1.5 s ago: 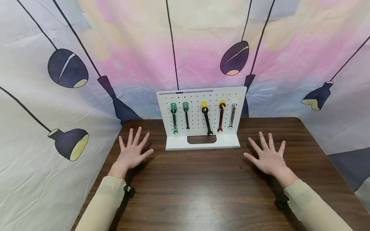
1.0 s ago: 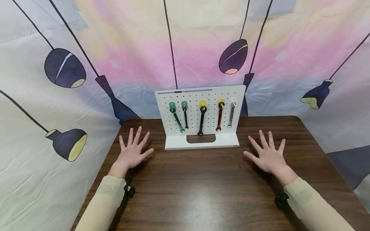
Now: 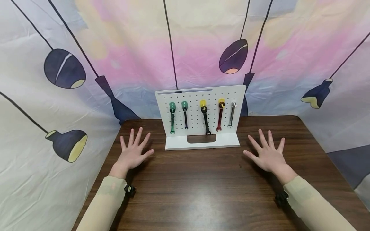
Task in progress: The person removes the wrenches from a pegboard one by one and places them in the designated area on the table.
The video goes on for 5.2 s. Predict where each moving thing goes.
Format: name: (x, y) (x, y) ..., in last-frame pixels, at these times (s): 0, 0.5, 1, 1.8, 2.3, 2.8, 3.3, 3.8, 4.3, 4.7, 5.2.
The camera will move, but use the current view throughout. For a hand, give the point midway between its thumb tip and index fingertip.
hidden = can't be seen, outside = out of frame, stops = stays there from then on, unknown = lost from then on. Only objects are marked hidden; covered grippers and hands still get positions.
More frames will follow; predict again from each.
left hand: (146, 142) (146, 142) (149, 142) (172, 135) (200, 130) (218, 122) (226, 119) (228, 117) stops
right hand: (243, 145) (243, 144) (244, 141) (241, 116) (238, 108) (235, 109) stops

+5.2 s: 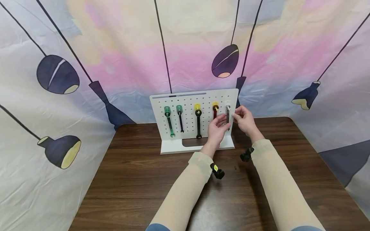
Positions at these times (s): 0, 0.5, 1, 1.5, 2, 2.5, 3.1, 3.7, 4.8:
silver wrench: (227, 119) (228, 121) (228, 123) (228, 124) (228, 125) (229, 127) stops
left hand: (224, 119) (225, 119) (225, 121) (225, 123) (225, 124) (226, 125) (226, 125) (227, 125) (226, 128)

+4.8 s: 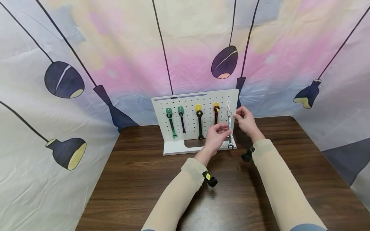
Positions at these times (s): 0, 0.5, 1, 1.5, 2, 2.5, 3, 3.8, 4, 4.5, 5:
silver wrench: (230, 129) (230, 137) (230, 151) (229, 160) (230, 165) (232, 167) stops
left hand: (227, 128) (227, 136) (227, 148) (226, 158) (226, 161) (228, 163) stops

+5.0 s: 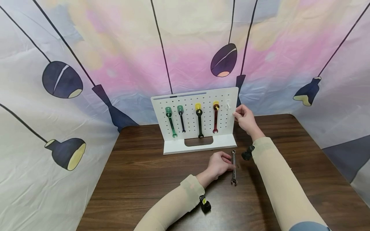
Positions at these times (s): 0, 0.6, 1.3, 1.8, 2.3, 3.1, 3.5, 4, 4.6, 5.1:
left hand: (229, 164) (230, 165) (232, 166) (229, 160) (219, 150) (207, 140) (207, 136) (211, 130) (213, 124) (212, 122)

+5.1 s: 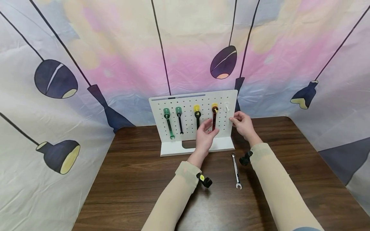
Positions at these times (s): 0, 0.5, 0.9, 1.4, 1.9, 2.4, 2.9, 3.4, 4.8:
red wrench: (214, 121) (215, 121) (215, 121) (216, 121) (217, 121) (219, 122) (217, 122) (216, 123) (217, 130)

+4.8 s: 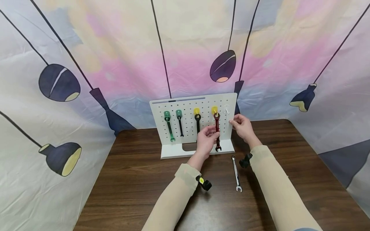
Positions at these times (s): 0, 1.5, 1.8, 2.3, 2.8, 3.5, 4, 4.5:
red wrench: (217, 132) (218, 133) (218, 134) (218, 134) (218, 134) (218, 133) (219, 136) (219, 143)
left hand: (214, 130) (214, 131) (214, 131) (214, 131) (214, 130) (215, 130) (216, 133) (217, 139)

